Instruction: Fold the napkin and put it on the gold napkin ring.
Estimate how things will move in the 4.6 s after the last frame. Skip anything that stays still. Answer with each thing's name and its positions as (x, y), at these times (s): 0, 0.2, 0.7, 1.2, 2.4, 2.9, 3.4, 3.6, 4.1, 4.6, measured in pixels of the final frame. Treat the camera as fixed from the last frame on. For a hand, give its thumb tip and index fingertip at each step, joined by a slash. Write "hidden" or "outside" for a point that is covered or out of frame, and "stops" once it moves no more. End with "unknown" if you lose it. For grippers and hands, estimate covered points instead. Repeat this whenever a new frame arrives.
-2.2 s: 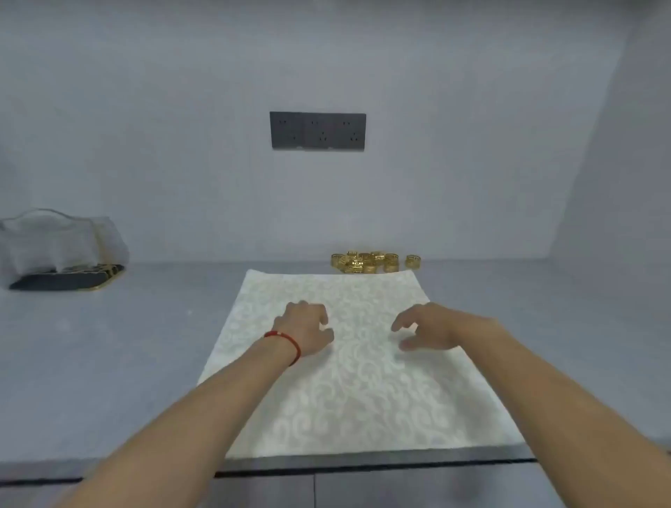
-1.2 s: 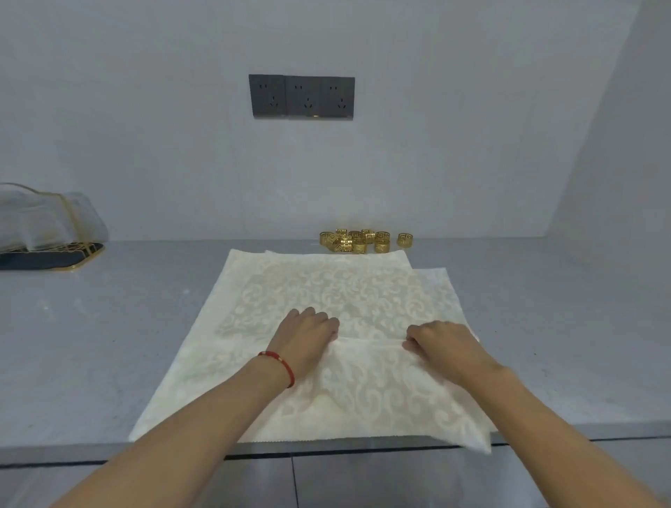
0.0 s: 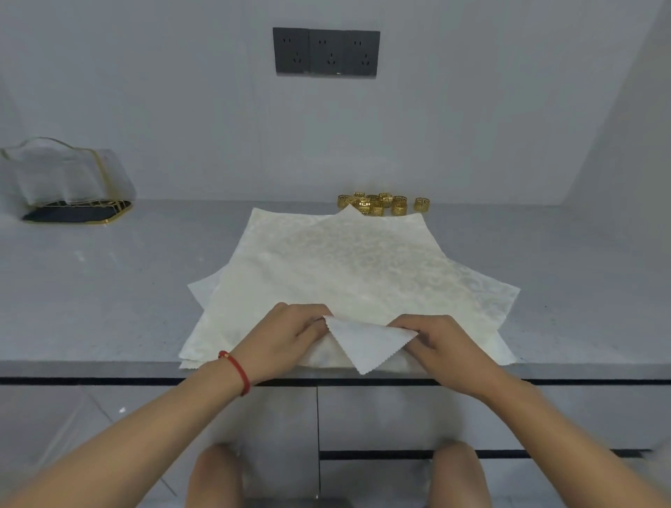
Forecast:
cream patterned napkin: (354, 293) (353, 295) (343, 284) (342, 284) (341, 279) (343, 281) stops
left hand: (323, 319)/(336, 333) (326, 295)/(330, 302) (322, 228)/(318, 236) (321, 228)/(321, 229) (328, 211)/(332, 214) (338, 223)/(340, 226) (331, 222)/(338, 224) (331, 223)/(339, 229) (333, 226)/(336, 227) (325, 224)/(337, 228)
right hand: (400, 336)/(380, 340) (389, 313)/(393, 335) (367, 231)/(377, 231) (351, 233)/(350, 227) (353, 226)/(346, 224) (355, 221)/(349, 224) (355, 226)/(347, 224) (353, 227)/(348, 230) stops

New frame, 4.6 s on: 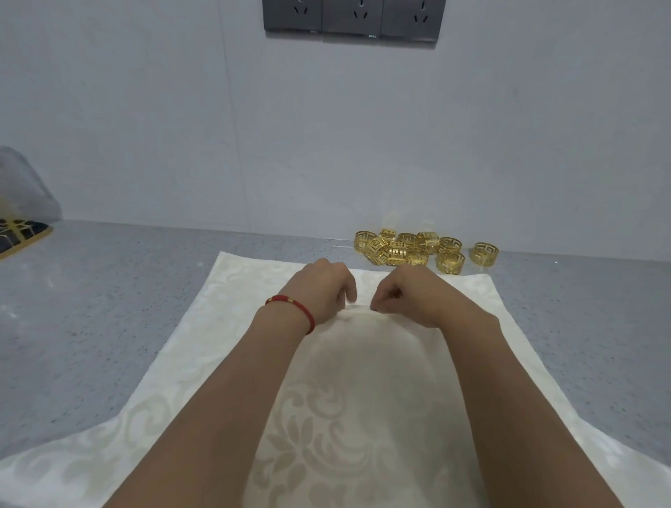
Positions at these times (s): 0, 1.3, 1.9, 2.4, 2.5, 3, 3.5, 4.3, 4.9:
cream patterned napkin: (362, 408) (359, 408) (357, 403) (365, 414) (366, 417) (365, 417) (366, 417) (375, 411) (377, 404)
left hand: (331, 293)/(351, 299) (322, 310)/(325, 317) (308, 318)/(320, 311) (307, 338)/(312, 339) (306, 346)/(313, 349) (296, 343)/(308, 343) (300, 360)/(313, 366) (286, 370)/(307, 375) (284, 368)/(304, 369)
right hand: (383, 306)/(372, 309) (405, 316)/(403, 322) (413, 325)/(406, 330) (432, 339)/(420, 346) (437, 351)/(422, 357) (429, 351)/(426, 359) (443, 358)/(424, 357) (461, 372)/(443, 372) (466, 379)/(443, 375)

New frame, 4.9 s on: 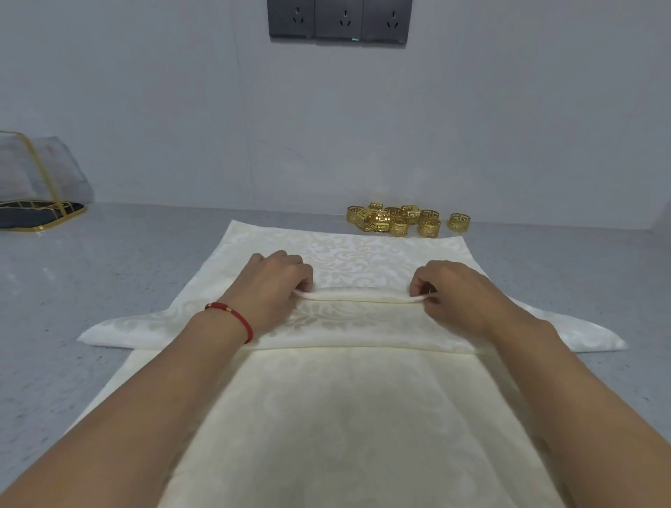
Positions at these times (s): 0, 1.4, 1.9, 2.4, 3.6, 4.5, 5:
cream patterned napkin: (362, 317) (359, 297) (358, 301) (359, 307) (333, 312) (410, 321) (417, 326)
left hand: (287, 289)/(304, 289) (285, 284)/(299, 281) (297, 293)/(304, 293) (309, 297)/(303, 304) (327, 309)/(313, 295) (364, 308)/(335, 315) (362, 312)/(328, 309)
right hand: (434, 298)/(415, 296) (431, 289)/(419, 289) (413, 296)/(406, 293) (420, 312)/(419, 316) (333, 303)/(349, 269) (420, 305)/(418, 309) (412, 311)/(418, 288)

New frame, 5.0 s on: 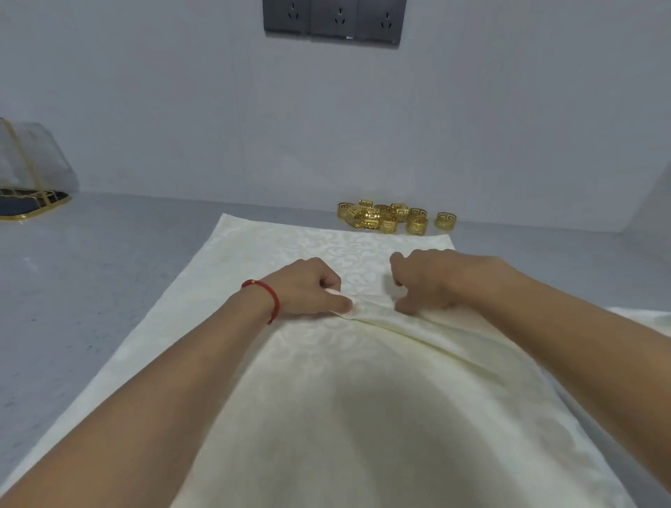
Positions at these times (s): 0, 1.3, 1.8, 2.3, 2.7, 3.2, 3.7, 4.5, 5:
cream patterned napkin: (404, 319) (360, 317) (365, 313) (359, 302) (366, 296) (370, 293) (368, 290) (347, 258) (355, 258)
gold napkin ring: (416, 225) (416, 225) (416, 225) (416, 225) (416, 225) (416, 225) (413, 225) (486, 261) (448, 268)
left hand: (351, 305)/(319, 302) (354, 302)/(327, 305) (362, 311)/(354, 293) (358, 296)/(351, 282) (359, 297)/(354, 289) (361, 292)/(361, 282) (356, 287)/(355, 281) (325, 260)/(324, 263) (331, 270)/(329, 271)
right hand: (399, 305)/(405, 284) (364, 308)/(375, 301) (363, 302)/(373, 290) (376, 303)/(367, 294) (370, 288)/(361, 286) (367, 289)/(360, 286) (423, 230)/(422, 222) (484, 259)/(490, 259) (447, 272)/(459, 250)

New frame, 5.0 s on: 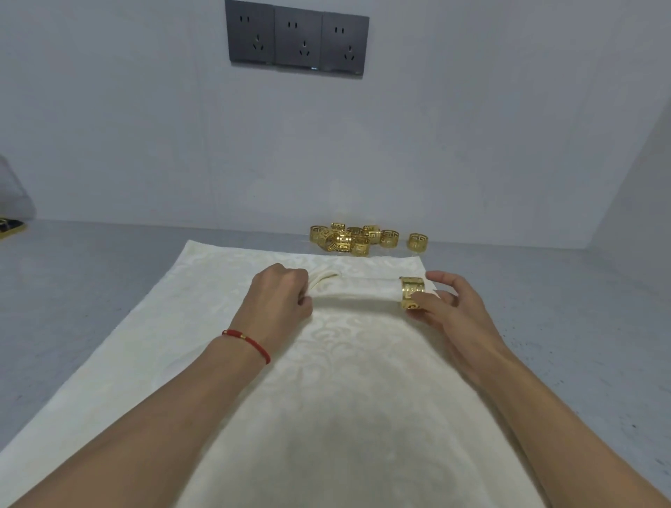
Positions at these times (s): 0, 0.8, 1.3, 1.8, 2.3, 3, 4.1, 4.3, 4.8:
cream patterned napkin: (320, 285) (356, 300) (362, 294) (372, 306) (372, 308) (367, 302) (368, 306) (367, 307) (382, 316)
gold napkin ring: (413, 293) (381, 294) (387, 290) (397, 309) (395, 310) (354, 303) (373, 303) (368, 307) (382, 315)
left hand: (295, 298)/(292, 299) (334, 304)/(337, 317) (336, 296)/(339, 312) (339, 305)/(346, 321) (350, 323)/(359, 300) (363, 318)/(362, 286) (367, 302)/(357, 284) (369, 308)/(358, 289) (387, 318)/(383, 303)
right hand: (413, 297)/(424, 274) (376, 294)/(402, 281) (407, 290)/(389, 294) (389, 303)/(389, 308) (401, 310)/(406, 331) (400, 294)/(401, 299) (396, 289)/(392, 296) (389, 292)/(386, 289) (394, 303)/(396, 300)

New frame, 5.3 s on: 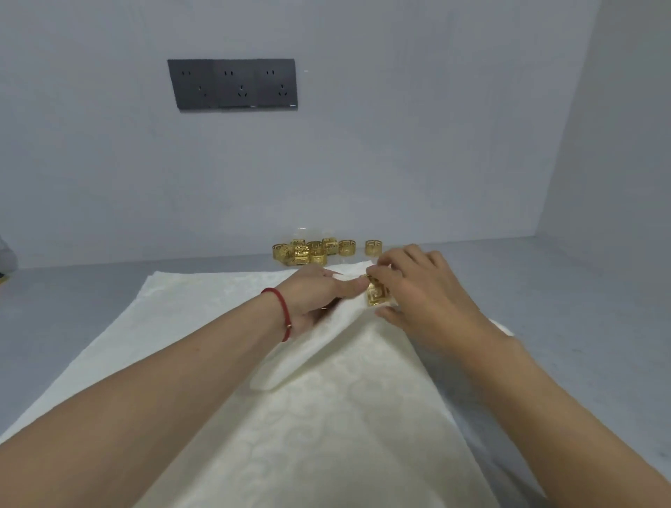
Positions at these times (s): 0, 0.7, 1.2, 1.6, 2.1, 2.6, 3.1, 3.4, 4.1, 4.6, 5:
cream patterned napkin: (362, 301) (505, 269) (482, 243) (479, 241) (486, 237) stops
gold napkin ring: (377, 290) (509, 261) (486, 237) stops
cream patterned napkin: (278, 382) (278, 382) (278, 382) (278, 382) (278, 382) (278, 382) (269, 366) (271, 368) (283, 343) (293, 374) (286, 372)
left hand: (371, 285)/(365, 295) (438, 263)/(435, 272) (438, 262)/(431, 267) (438, 262)/(431, 266) (406, 260)/(418, 250) (256, 375)/(270, 365) (242, 409)/(250, 378) (265, 443)/(265, 416) (236, 406)/(219, 388) (164, 415)/(130, 450) (163, 380)/(147, 420)
right hand: (381, 310)/(377, 282) (526, 274)/(517, 263) (496, 243)/(491, 237) (498, 241)/(489, 230) (455, 280)/(446, 271) (302, 442)/(311, 404) (293, 437)/(305, 427) (295, 412)/(303, 416) (376, 345)/(383, 364) outside/(305, 432) (321, 385)/(326, 426)

